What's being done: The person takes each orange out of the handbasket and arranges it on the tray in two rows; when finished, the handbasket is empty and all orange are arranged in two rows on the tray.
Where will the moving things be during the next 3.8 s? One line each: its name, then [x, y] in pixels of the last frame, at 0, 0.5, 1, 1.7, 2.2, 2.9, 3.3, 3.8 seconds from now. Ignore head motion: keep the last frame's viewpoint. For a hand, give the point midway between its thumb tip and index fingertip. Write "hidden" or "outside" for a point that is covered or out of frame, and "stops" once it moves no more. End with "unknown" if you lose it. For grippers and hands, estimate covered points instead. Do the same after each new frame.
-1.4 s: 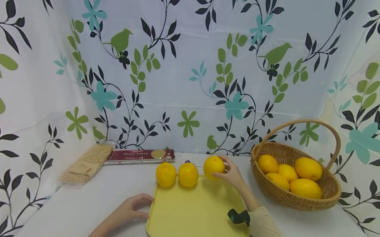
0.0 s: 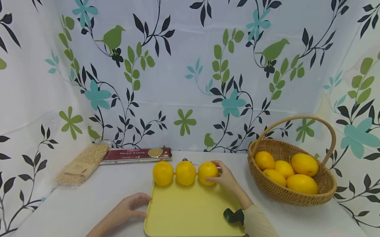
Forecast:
right hand: [205, 169] [204, 171] [205, 170] [207, 168] [209, 165] [212, 162] [216, 157] [239, 151]

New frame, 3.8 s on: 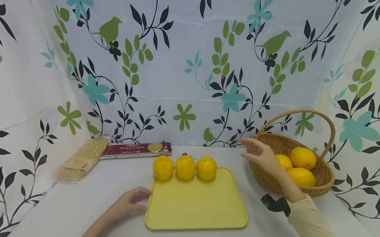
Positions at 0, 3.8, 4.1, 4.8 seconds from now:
orange: [303, 158] hidden hidden [287, 144]

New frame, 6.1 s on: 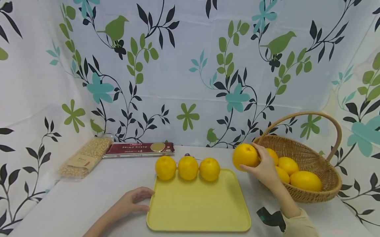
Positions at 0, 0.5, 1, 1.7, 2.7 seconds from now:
orange: [245, 157] [231, 165] [230, 169] stops
right hand: [242, 154] [226, 162] [226, 166] [226, 168] [246, 157]

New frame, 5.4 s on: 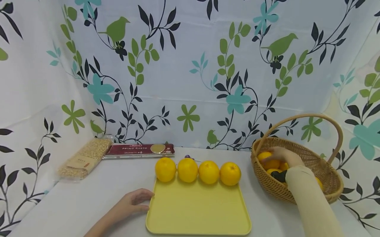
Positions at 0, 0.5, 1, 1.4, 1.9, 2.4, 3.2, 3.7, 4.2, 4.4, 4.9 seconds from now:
orange: [268, 161] [270, 158] [272, 156] [272, 152] [276, 149] [282, 153] [238, 161] [212, 174] [184, 187] [179, 187] [165, 199]
left hand: [149, 200] [149, 200] [149, 200] [148, 204] [148, 204] [149, 204] [149, 205] [147, 205] [149, 206] [149, 207] [148, 209]

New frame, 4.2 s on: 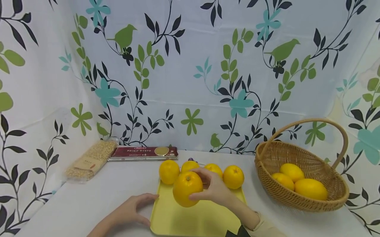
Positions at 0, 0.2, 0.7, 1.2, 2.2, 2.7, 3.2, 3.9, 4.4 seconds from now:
orange: [188, 189] [183, 189] [169, 200] [164, 212] [161, 216] stops
left hand: [152, 208] [152, 209] [151, 210] [152, 208] [153, 207] [153, 206] [153, 206] [153, 204] [151, 200]
right hand: [185, 181] [180, 182] [167, 193] [161, 202] [158, 209] [160, 209] [161, 209] [173, 195] [228, 166]

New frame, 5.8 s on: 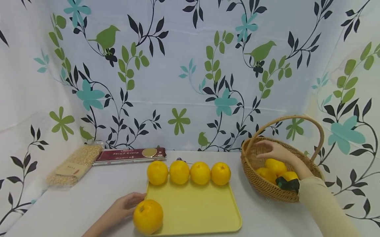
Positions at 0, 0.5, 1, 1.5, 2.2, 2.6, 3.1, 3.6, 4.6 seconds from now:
orange: [265, 176] [266, 176] [264, 174] [261, 163] [260, 155] [259, 157] [238, 164] [214, 181] [180, 214]
right hand: [253, 151] [257, 174] [256, 170] [255, 158] [256, 150] [256, 150] [234, 159] [211, 174] [178, 208]

